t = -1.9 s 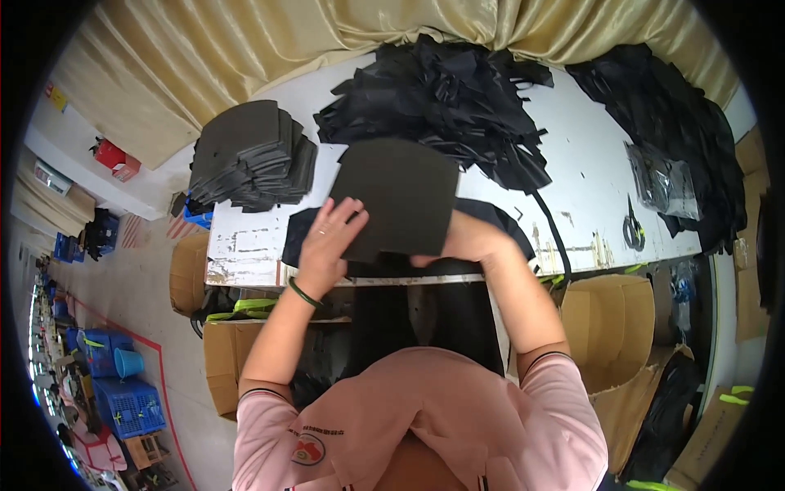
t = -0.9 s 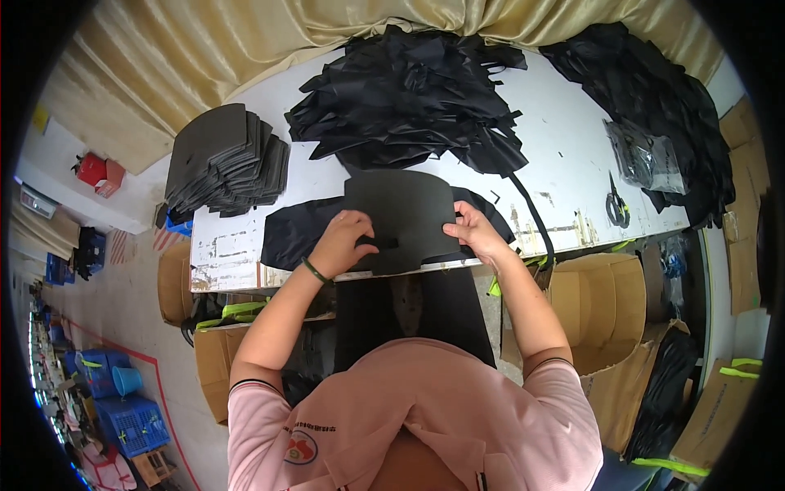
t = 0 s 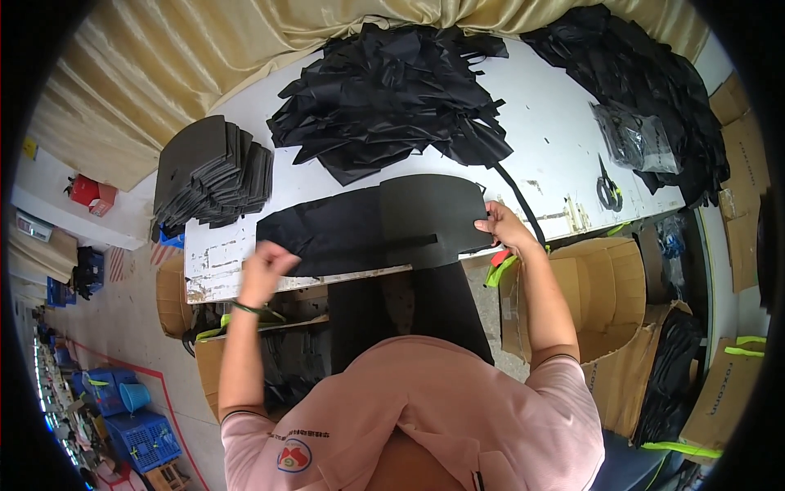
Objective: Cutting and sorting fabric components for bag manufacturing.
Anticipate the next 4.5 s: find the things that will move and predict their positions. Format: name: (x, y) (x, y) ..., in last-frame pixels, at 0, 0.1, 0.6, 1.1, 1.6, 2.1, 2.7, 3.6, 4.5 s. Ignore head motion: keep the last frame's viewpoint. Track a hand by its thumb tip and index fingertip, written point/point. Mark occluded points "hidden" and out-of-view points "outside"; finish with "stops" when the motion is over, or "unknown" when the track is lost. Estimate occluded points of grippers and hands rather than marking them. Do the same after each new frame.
dark gray foam panel: (433, 218) (429, 219) (419, 229) (420, 227) (430, 219) (435, 230) stops
black fabric piece with strap: hidden hidden hidden hidden hidden hidden (393, 221) (411, 275) (358, 192)
left hand: (293, 264)/(287, 261) (359, 294)/(376, 299) (410, 251)/(413, 242) (413, 253)/(414, 246) (433, 303)/(441, 300) (426, 287)/(435, 243) (366, 223)/(362, 197) (353, 287)/(376, 254) (225, 252)/(231, 236)
right hand: (474, 225)/(477, 217) (472, 223)/(475, 215) (464, 239)/(469, 227) (468, 237)/(477, 223) (474, 227)/(479, 213) (438, 146)/(438, 131) (377, 307)/(374, 303) (404, 208)/(408, 197) (499, 181)/(494, 180)

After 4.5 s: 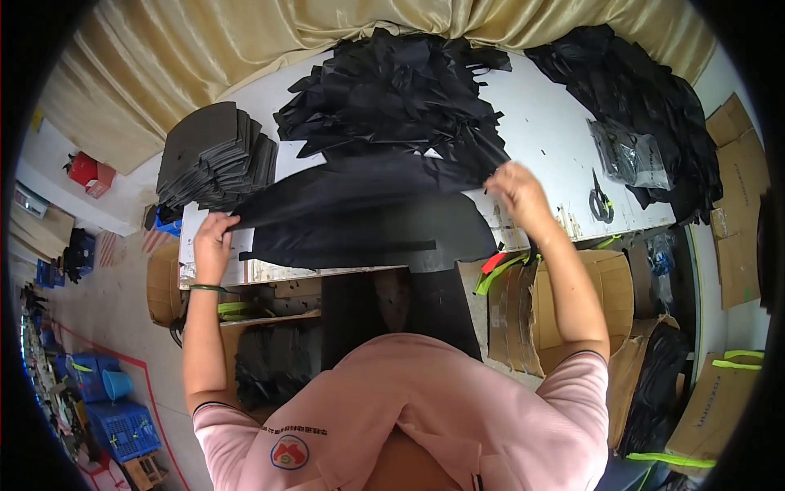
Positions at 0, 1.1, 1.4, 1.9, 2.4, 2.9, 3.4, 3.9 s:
dark gray foam panel: (198, 137) (198, 137) (198, 137) (200, 135) (300, 153) (338, 173) (379, 211) (426, 224)
black fabric piece with strap: (365, 187) (342, 232) stops
left hand: (228, 235)/(236, 220) (290, 240)/(302, 224) (214, 174)/(190, 138) (196, 163)/(190, 151) (281, 212)/(276, 187) (279, 226)/(304, 192) (220, 229)/(216, 219) (240, 253)/(231, 249)
right hand: (499, 187)/(494, 186) (314, 244)/(301, 204) (318, 225)/(307, 211) (336, 224)/(335, 223) (306, 211)/(308, 207) (357, 236)/(335, 194) (433, 224)/(430, 213) (470, 228)/(473, 221)

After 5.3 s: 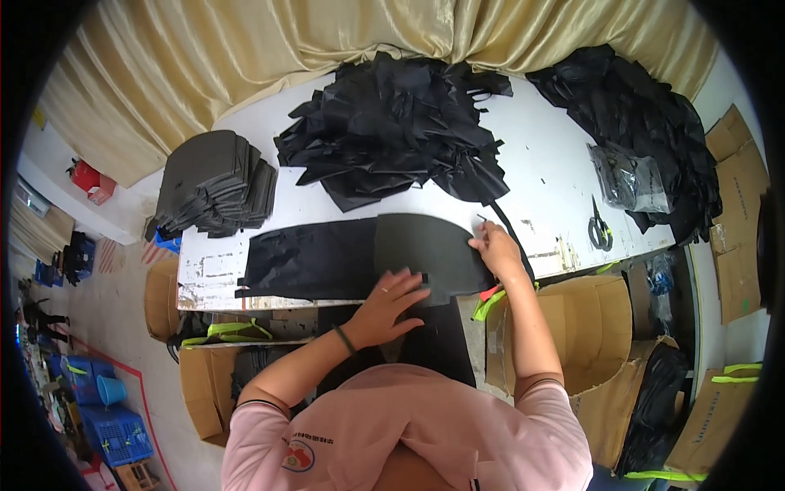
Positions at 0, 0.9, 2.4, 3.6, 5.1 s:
black fabric piece with strap: hidden (377, 76) (378, 206) (445, 147) (357, 239)
left hand: (420, 332)/(425, 298) (423, 320)/(425, 278) (322, 243)/(329, 233) (331, 181)/(326, 175) (253, 286)/(255, 275)
right hand: (473, 244)/(483, 233) (391, 81)/(390, 66) (354, 267)/(337, 263) (531, 23)/(496, 7) (485, 250)/(474, 249)

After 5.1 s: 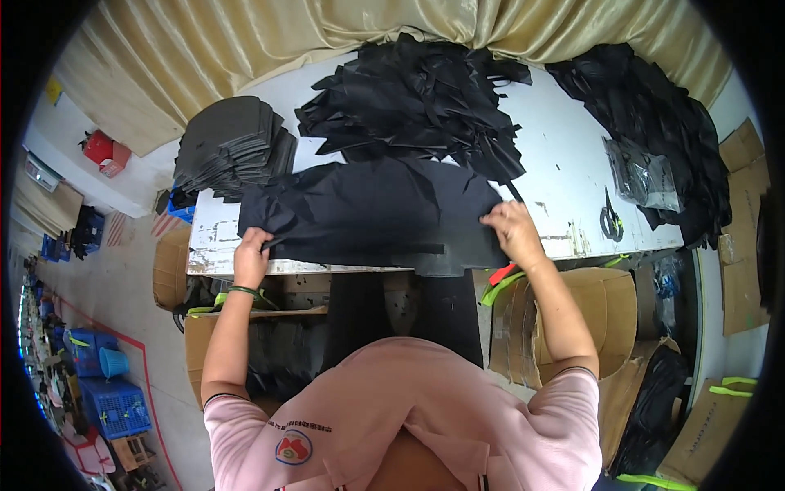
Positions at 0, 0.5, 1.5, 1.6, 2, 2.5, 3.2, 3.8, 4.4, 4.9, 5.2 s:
dark gray foam panel: (220, 129) (220, 129) (220, 129) (220, 129) (213, 131) (324, 143) (378, 174) (442, 231) (443, 227) (439, 223) (447, 216)
black fabric piece with strap: (374, 206) (384, 229) (363, 223) stops
left hand: (266, 250)/(270, 239) (286, 266)/(290, 255) (219, 178)/(204, 142) (213, 177)/(203, 148) (207, 163)/(203, 145) (293, 199)/(286, 167) (317, 219)/(319, 174) (233, 247)/(226, 243) (430, 258)/(443, 258) (429, 254)/(439, 253) (440, 265)/(453, 271)
right hand: (499, 226)/(489, 224) (441, 300)/(429, 256) (327, 221)/(322, 210) (326, 220)/(322, 212) (327, 227)/(326, 224) (307, 187)/(304, 186) (428, 198)/(421, 175) (479, 244)/(486, 237) (479, 246)/(483, 239) (478, 243)/(483, 230) (485, 225)/(489, 209)

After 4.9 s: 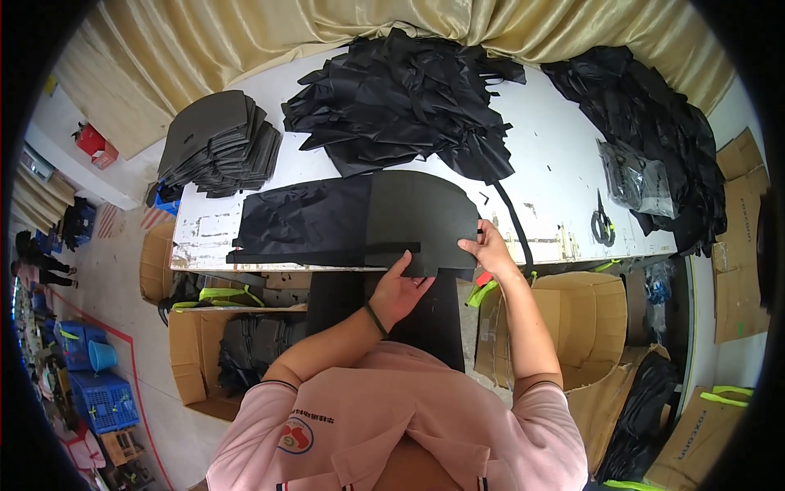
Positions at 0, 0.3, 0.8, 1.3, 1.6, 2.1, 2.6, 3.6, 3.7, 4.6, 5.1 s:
dark gray foam panel: (422, 222) (431, 215) (428, 228) (440, 237) (333, 299) (271, 372) hidden hidden hidden hidden hidden
black fabric piece with strap: (340, 220) (340, 220) (340, 220) (324, 226) (278, 321) (253, 377) hidden hidden hidden hidden hidden
stack of gray foam panels: (221, 145) (221, 145) (221, 145) (221, 145) (221, 145) (221, 145) (221, 143) (285, 28) stops
bundle of olive and black bags: hidden hidden hidden (211, 91) (211, 91) (211, 91) (211, 91) (211, 91) (211, 91) (272, 120) (300, 130)
left hand: (410, 254)/(420, 253) (420, 266)/(434, 272) (415, 284)/(422, 243) (350, 282)/(379, 278) (229, 344)/(231, 332) (275, 419)/(274, 408) (195, 178)/(206, 178) (287, 128)/(293, 128) (281, 142)/(290, 141) (252, 135)/(246, 109) (364, 162)/(350, 134)
right hand: (462, 243)/(468, 231) (469, 225)/(474, 208) (460, 213)/(477, 213) (471, 234)/(473, 221) (360, 280)/(353, 250) (267, 350)/(258, 331) (269, 162)/(271, 177) (306, 112)/(309, 110) (310, 116)/(312, 114) (329, 139)/(354, 114) (400, 141)/(408, 115)

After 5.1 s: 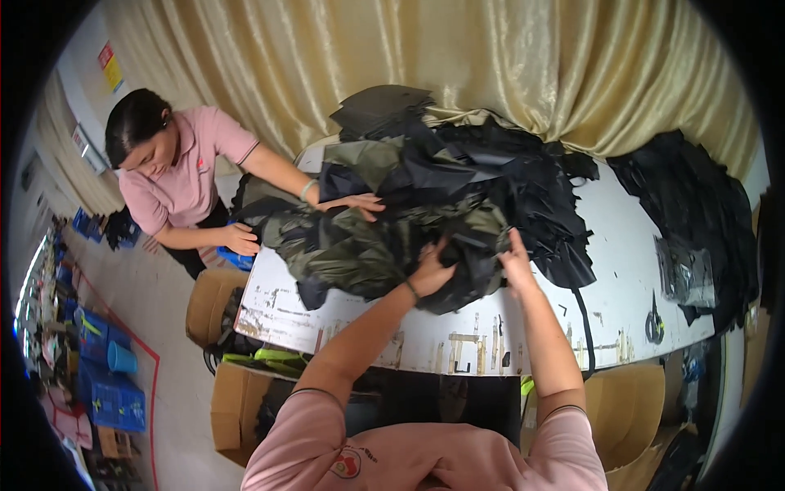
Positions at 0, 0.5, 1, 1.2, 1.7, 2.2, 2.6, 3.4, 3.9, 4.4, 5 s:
scissors: (654, 323) (654, 323) (654, 323) (654, 323) (654, 323) (653, 327) (651, 326) (598, 226) (645, 213) (574, 275) (541, 186)
bundle of olive and black bags: (399, 221) (405, 210) (418, 218) (459, 205) (456, 214) stops
olive and black bag: hidden hidden hidden hidden hidden (465, 274) (465, 274) (417, 239) (462, 235) (433, 245) (357, 312)
left hand: (459, 266)/(447, 233) (391, 249)/(391, 236) (352, 245)/(339, 238) (411, 246)/(404, 231) (272, 281)/(271, 273) (450, 298)/(428, 270) (453, 297)/(427, 261) (375, 243)/(388, 223) (433, 191)/(436, 181) (342, 41)/(352, 48) (184, 140)/(211, 101)
right hand: (499, 252)/(506, 225) (450, 266)/(465, 231) (514, 263)/(509, 244) (559, 247)/(562, 230) (601, 277)/(598, 254) (650, 337)/(656, 331) (652, 332)/(658, 330) (573, 230)/(587, 225) (621, 218)/(635, 216) (533, 275)/(551, 262) (488, 183)/(506, 170)

